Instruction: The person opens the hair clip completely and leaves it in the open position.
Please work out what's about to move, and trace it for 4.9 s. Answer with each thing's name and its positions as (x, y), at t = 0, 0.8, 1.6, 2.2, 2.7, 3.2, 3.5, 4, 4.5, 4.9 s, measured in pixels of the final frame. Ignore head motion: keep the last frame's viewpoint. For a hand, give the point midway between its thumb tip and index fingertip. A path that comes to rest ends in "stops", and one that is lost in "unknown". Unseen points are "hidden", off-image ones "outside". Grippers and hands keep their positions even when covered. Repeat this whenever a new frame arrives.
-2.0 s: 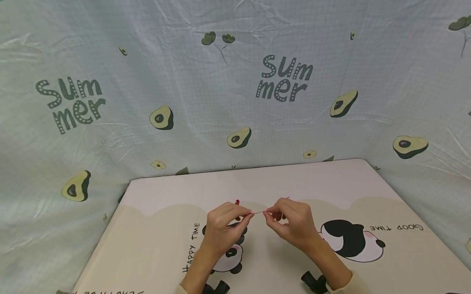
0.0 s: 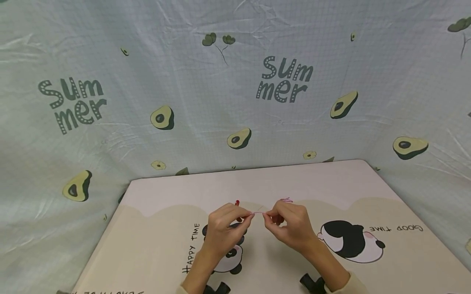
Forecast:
pink hair clip: (258, 212) (258, 209) (261, 207) (273, 195) (272, 197) (268, 199) (268, 202) stops
left hand: (249, 216) (248, 212) (249, 211) (263, 198) (263, 199) (260, 200) (259, 202) (258, 201) (247, 192) (228, 193)
right hand: (264, 216) (263, 214) (267, 212) (279, 199) (277, 200) (272, 203) (273, 205) (274, 203) (272, 195) (258, 197)

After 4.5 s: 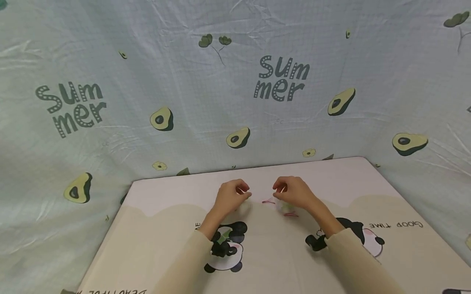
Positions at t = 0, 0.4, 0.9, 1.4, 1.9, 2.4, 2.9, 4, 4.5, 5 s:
dark red hair clip: (222, 214) (222, 214) (222, 214) (222, 213) (223, 214) (224, 213) (230, 209) (255, 207) (255, 209) (254, 211)
left hand: (246, 191) (227, 192) (218, 207) (216, 216) (216, 217) (216, 215) (224, 211) (248, 208) stops
right hand: (271, 193) (257, 196) (241, 204) (228, 209) (226, 211) (227, 212) (234, 208) (260, 208) (259, 210) (258, 211)

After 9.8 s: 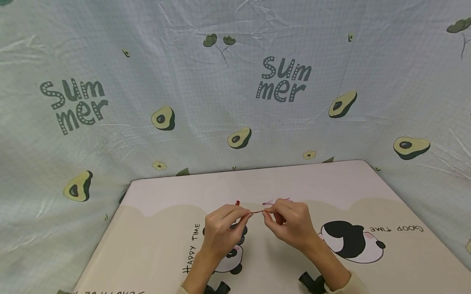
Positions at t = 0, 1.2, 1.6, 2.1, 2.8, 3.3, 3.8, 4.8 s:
dark red hair clip: (258, 212) (258, 211) (257, 211) (257, 211) (256, 211) (257, 209) (258, 208) (272, 206)
left hand: (247, 213) (247, 214) (247, 213) (247, 213) (247, 213) (247, 213) (247, 211) (263, 208)
right hand: (263, 214) (263, 214) (263, 214) (262, 215) (262, 216) (261, 215) (262, 214) (276, 208)

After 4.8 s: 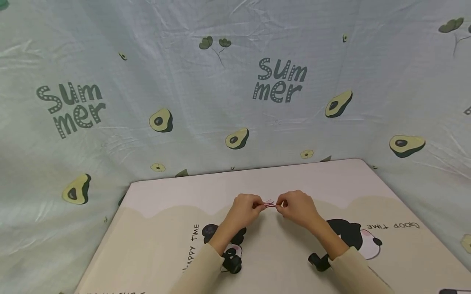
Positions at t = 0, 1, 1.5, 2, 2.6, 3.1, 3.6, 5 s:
red hair clip: (235, 203) (235, 203) (235, 203) (235, 203) (235, 205) (236, 206) (234, 205) (255, 201)
left hand: (262, 208) (260, 211) (241, 204) (227, 209) (231, 212) (229, 210) (227, 208) (247, 204)
right hand: (274, 208) (275, 213) (265, 205) (248, 202) (236, 200) (237, 203) (237, 202) (259, 202)

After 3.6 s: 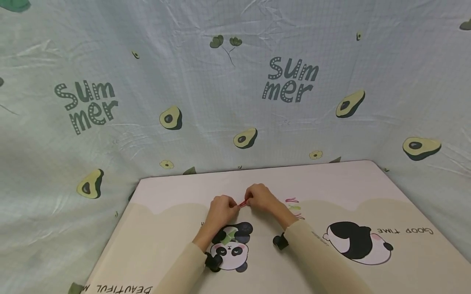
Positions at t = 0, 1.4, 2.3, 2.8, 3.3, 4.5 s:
red hair clip: (242, 204) (262, 201) (260, 207) (262, 211) stops
left hand: (234, 207) (254, 204) (251, 207) (252, 212) stops
right hand: (244, 200) (267, 202) (265, 209) (266, 212) stops

